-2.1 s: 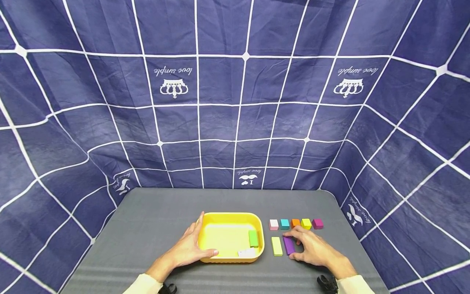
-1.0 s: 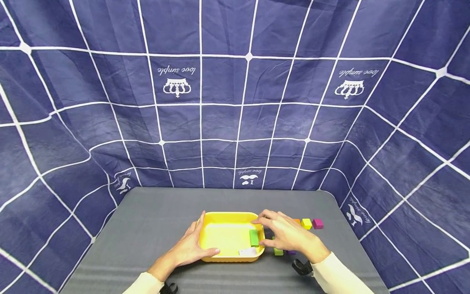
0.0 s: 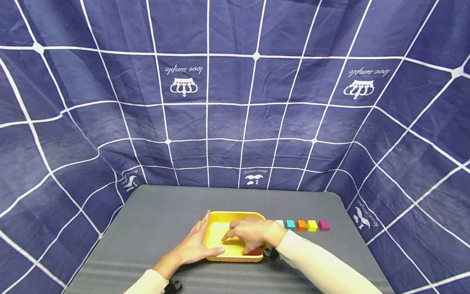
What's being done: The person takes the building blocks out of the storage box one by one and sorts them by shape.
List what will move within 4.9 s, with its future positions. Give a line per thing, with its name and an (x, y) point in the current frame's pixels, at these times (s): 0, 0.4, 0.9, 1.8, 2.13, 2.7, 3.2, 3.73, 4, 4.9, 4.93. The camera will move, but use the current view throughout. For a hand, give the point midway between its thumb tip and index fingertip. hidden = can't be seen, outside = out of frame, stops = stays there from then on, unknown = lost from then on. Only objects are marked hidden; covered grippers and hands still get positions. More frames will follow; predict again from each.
yellow rectangular block: (234, 252) (234, 252) (228, 250) (230, 244) (231, 239) (235, 233) (243, 230) (257, 228) (263, 228) (282, 231) (282, 231)
right hand: (230, 253) (227, 256) (224, 256) (226, 251) (226, 244) (231, 239) (238, 236) (252, 232) (258, 232) (277, 236) (278, 236)

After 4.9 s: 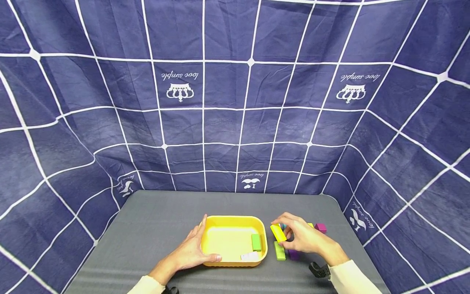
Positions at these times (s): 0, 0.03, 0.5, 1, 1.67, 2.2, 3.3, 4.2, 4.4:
yellow rectangular block: (278, 234) (279, 234) (291, 236) (303, 241) (304, 246) (304, 248) (304, 253) stops
right hand: (274, 239) (275, 239) (286, 241) (299, 246) (299, 252) (299, 254) (290, 245) (255, 240) (250, 244)

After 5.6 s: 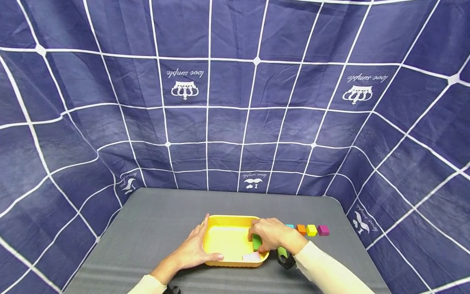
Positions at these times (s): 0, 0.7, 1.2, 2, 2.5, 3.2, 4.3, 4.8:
green rectangular block: (257, 243) (257, 240) (258, 238) (261, 239) (268, 238) (284, 239) (311, 245) (319, 246)
right hand: (253, 251) (252, 245) (253, 242) (256, 244) (263, 242) (279, 242) (308, 249) (315, 250)

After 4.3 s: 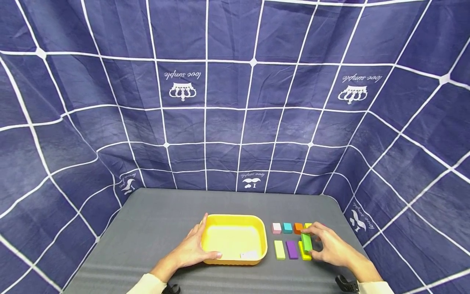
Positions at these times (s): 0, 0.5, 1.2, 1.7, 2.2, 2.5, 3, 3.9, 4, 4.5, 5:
green rectangular block: (307, 243) (315, 241) (316, 245) stops
right hand: (305, 247) (312, 248) (315, 254) (315, 255) (313, 255) (312, 251) (304, 244) (279, 240) (275, 240) (256, 241) (245, 246)

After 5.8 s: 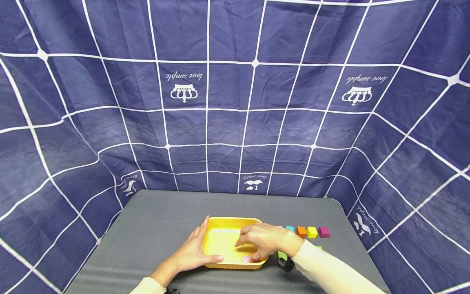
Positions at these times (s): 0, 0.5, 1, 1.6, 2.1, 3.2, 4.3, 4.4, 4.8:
pink rectangular block: (250, 260) (249, 259) (243, 252) (241, 248) (240, 246) (248, 240) (273, 239) (276, 239) (284, 238)
right hand: (239, 258) (240, 263) (234, 257) (235, 257) (236, 252) (242, 246) (267, 244) (270, 244) (278, 243)

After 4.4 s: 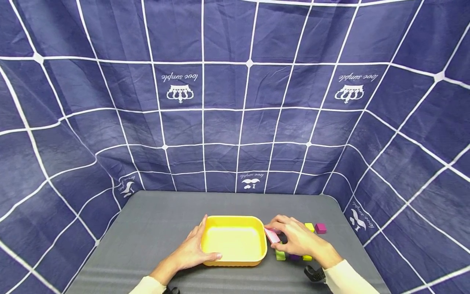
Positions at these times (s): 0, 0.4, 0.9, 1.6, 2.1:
pink rectangular block: (272, 236) (280, 234) (293, 235) (315, 241) (328, 246)
right hand: (267, 240) (275, 239) (289, 239) (311, 245) (324, 250)

